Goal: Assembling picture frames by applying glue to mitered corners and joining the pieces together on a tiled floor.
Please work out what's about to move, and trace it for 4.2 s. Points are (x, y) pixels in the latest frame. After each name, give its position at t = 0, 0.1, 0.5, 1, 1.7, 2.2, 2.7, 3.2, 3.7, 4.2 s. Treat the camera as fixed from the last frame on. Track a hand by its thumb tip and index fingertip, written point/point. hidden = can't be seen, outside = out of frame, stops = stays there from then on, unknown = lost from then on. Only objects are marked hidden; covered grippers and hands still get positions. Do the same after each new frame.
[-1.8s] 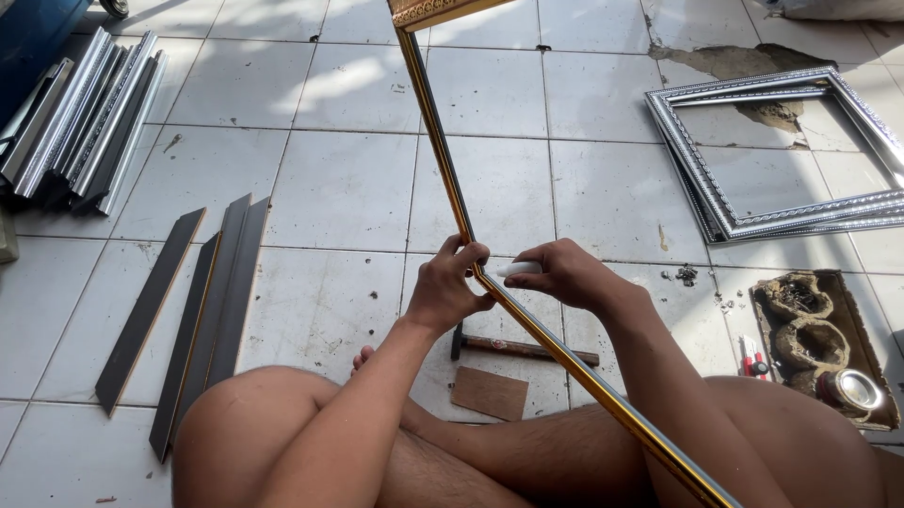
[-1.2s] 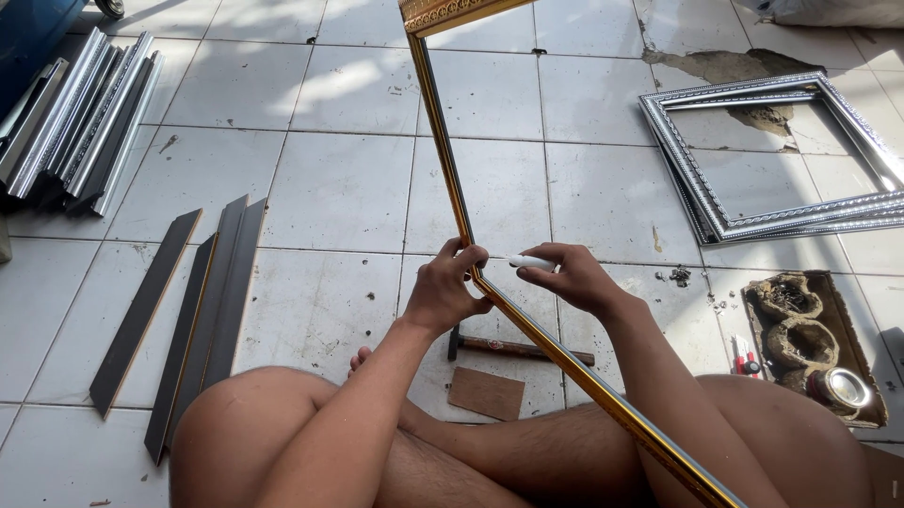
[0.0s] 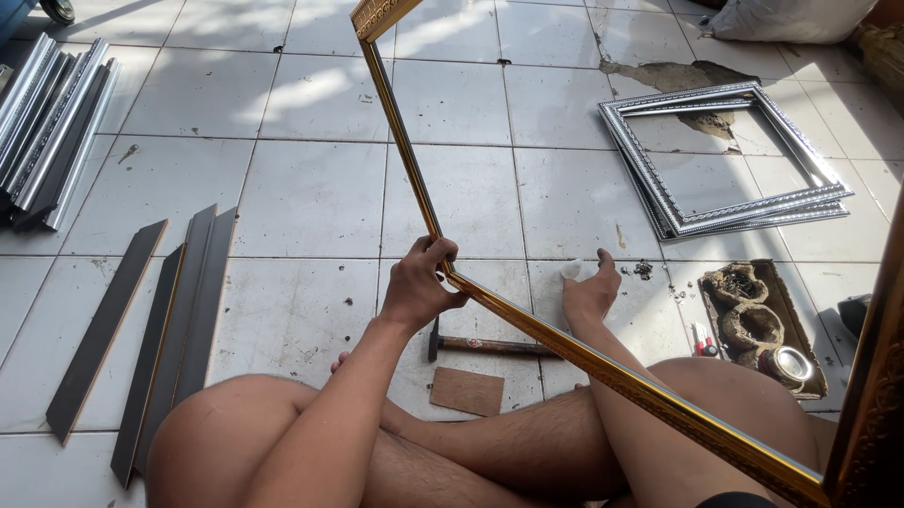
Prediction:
gold picture frame with grey back: (621, 233) (623, 233) (613, 187) (569, 102) (484, 160) (489, 137) (491, 137) (495, 135) (495, 148) (495, 153)
left hand: (463, 294)/(452, 260) (462, 294)/(451, 260) (459, 289)/(446, 256) (441, 226)/(409, 212) (451, 252)/(441, 261) (454, 255)/(442, 262) (456, 257)/(444, 263) (457, 256)/(445, 264) (456, 251)/(441, 258) (457, 253)/(441, 257)
right hand: (571, 282)/(604, 252) (564, 284)/(599, 256) (489, 302)/(500, 247) (519, 229)/(501, 236) (518, 222)/(503, 236) (512, 230)/(504, 241) stops

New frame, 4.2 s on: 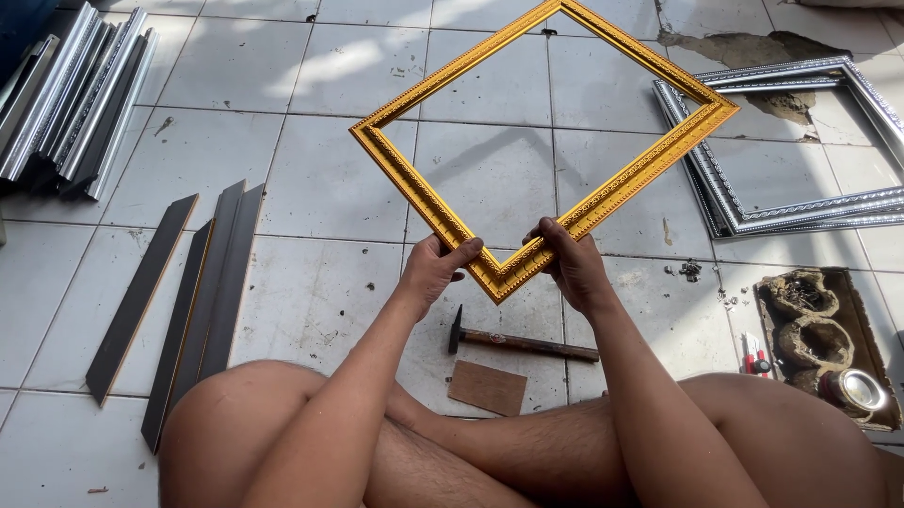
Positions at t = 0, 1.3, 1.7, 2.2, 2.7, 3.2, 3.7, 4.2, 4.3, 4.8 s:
gold picture frame with grey back: (537, 135) (545, 111) (545, 109) (558, 98) (560, 95) (574, 91) (653, 60) (565, 41) (549, 57) (464, 110)
left hand: (488, 246)/(471, 249) (478, 244)/(465, 243) (476, 246)/(464, 244) (498, 260)/(468, 245) (500, 248)/(467, 244) (463, 227)/(454, 227) (437, 212)/(454, 252) (464, 251)/(464, 238) (465, 254)/(456, 226) (473, 230)/(464, 218)
right hand: (548, 225)/(543, 233) (541, 227)/(536, 235) (541, 227)/(535, 236) (533, 229)/(531, 236) (534, 228)/(531, 235) (537, 228)/(533, 233) (558, 220)/(551, 226) (437, 240)/(463, 191) (507, 241)/(510, 213) (494, 265)/(486, 263)

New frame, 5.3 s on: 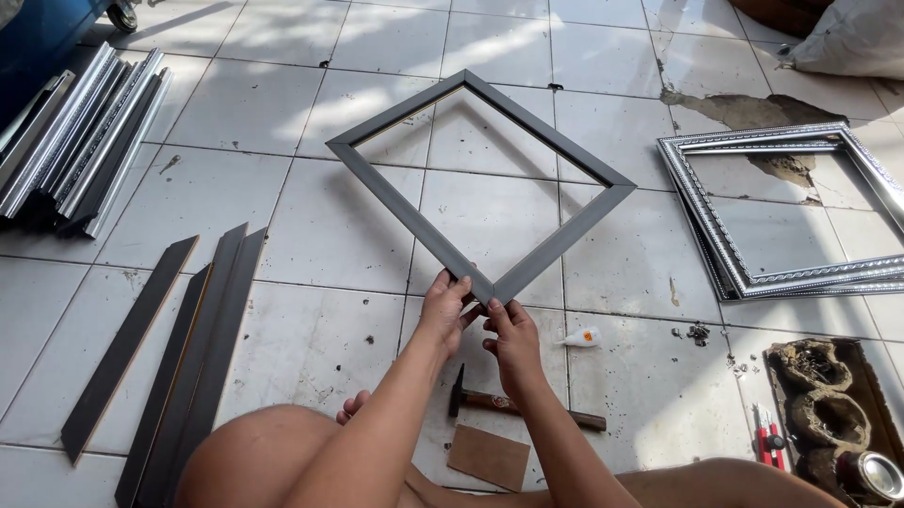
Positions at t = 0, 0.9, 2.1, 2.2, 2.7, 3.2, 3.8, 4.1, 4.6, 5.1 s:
gold picture frame with grey back: (477, 178) (463, 173) (524, 122) (523, 136) (542, 180) (555, 184) (584, 116) (462, 126) (461, 181) (476, 183)
left hand: (472, 278)/(465, 262) (469, 297)/(444, 281) (518, 289)/(543, 282) (530, 312)/(542, 297) (572, 340)/(554, 331) (553, 317)/(541, 322) (439, 264)/(475, 287) (436, 267)/(469, 277) (437, 272)/(464, 280) (533, 354)/(530, 309)
right hand: (493, 301)/(486, 303) (594, 296)/(593, 317) (605, 227)/(572, 227) (641, 244)/(590, 247) (624, 276)/(587, 279) (622, 276)/(586, 278) (557, 221)/(570, 189) (494, 246)/(483, 209) (454, 263)/(461, 236) (701, 312)/(707, 315)

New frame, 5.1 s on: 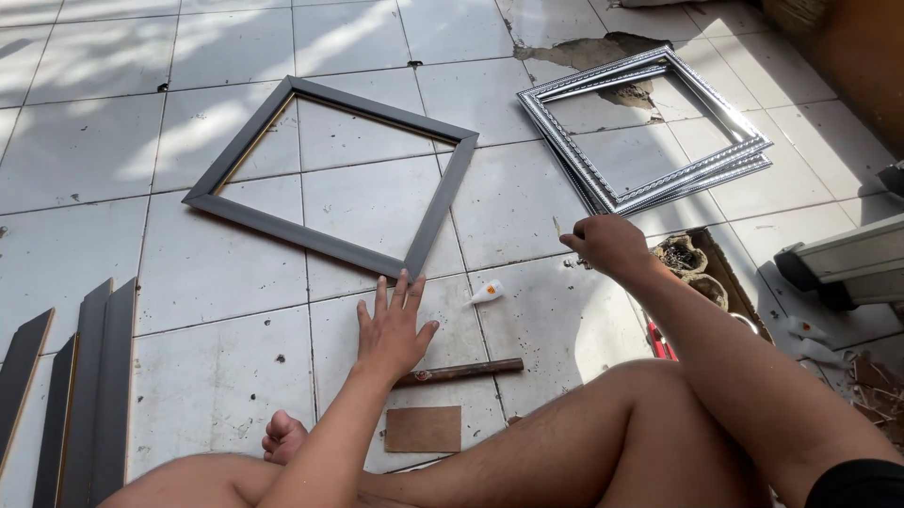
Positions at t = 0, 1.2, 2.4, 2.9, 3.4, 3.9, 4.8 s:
small metal V-nail: hidden (496, 238) (402, 262) stops
right hand: (569, 241)/(577, 243) (500, 244)/(496, 235) (406, 263)/(403, 248) (406, 257)/(404, 250) (411, 261)/(409, 257) (407, 261)/(405, 257) (452, 321)/(434, 307)

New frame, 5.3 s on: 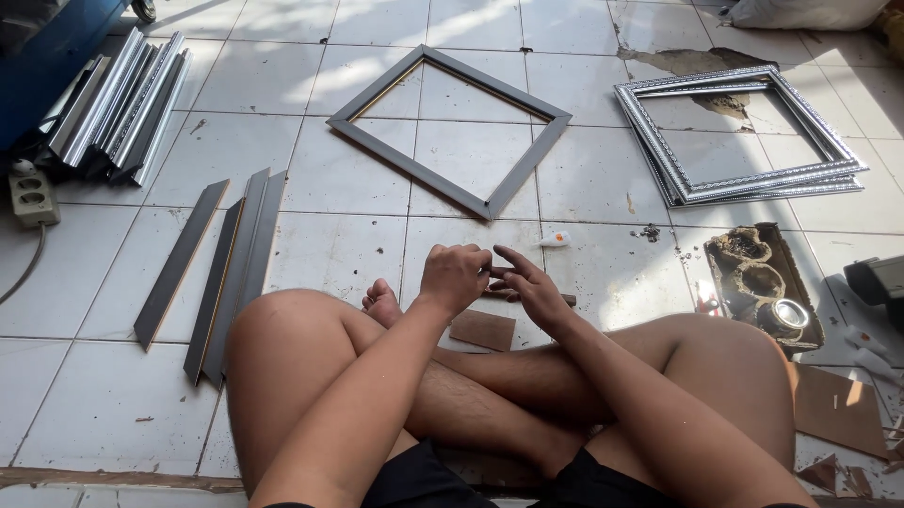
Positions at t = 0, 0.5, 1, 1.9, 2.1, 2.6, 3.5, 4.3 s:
hammer with wooden handle: (506, 295) (504, 293) (478, 244) (503, 216) (500, 210) (497, 221) (497, 220) (497, 229)
left hand: (483, 269)/(484, 269) (471, 257)/(474, 257) (406, 190)/(425, 210) (497, 267)/(487, 246) (501, 269)/(484, 251) (504, 267)/(480, 259) (501, 272)/(478, 266) (501, 273)/(478, 267)
right hand: (509, 277)/(497, 245) (493, 286)/(489, 256) (490, 253)/(493, 254) (512, 241)/(506, 207) (510, 235)/(505, 202) (506, 242)/(499, 209) stops

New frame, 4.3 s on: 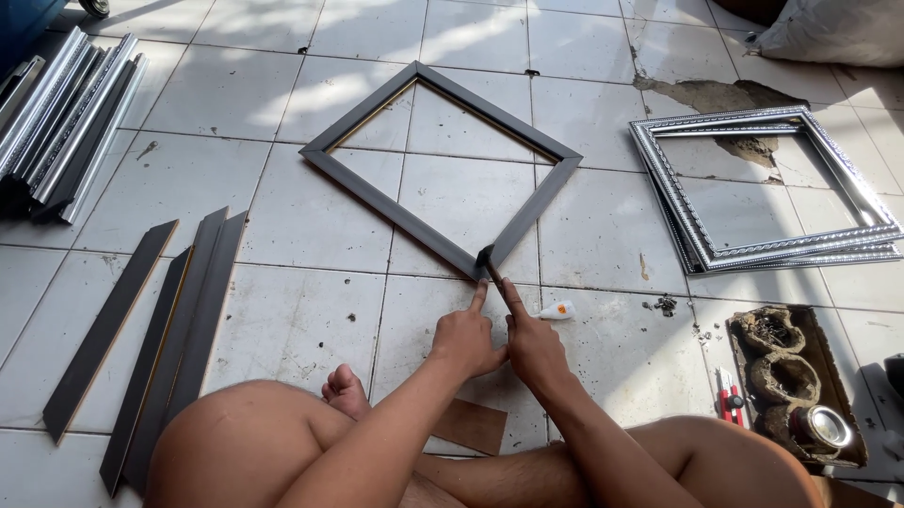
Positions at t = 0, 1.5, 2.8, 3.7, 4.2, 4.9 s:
gold picture frame with grey back: (441, 165) (498, 192) (492, 161) stops
hammer with wooden handle: (501, 286) (475, 366) stops
small metal V-nail: hidden hidden hidden (614, 265) (499, 249) (485, 253)
left hand: (505, 346)/(480, 332) (413, 231)/(435, 237) (497, 318)/(490, 275) (489, 312)/(476, 268) (492, 318)/(479, 269) (482, 263)/(481, 251)
right hand: (510, 320)/(506, 279) (648, 212)/(655, 228) (699, 307)/(700, 300) (616, 271)/(622, 268) (504, 255)/(501, 245) (492, 258)/(501, 223)

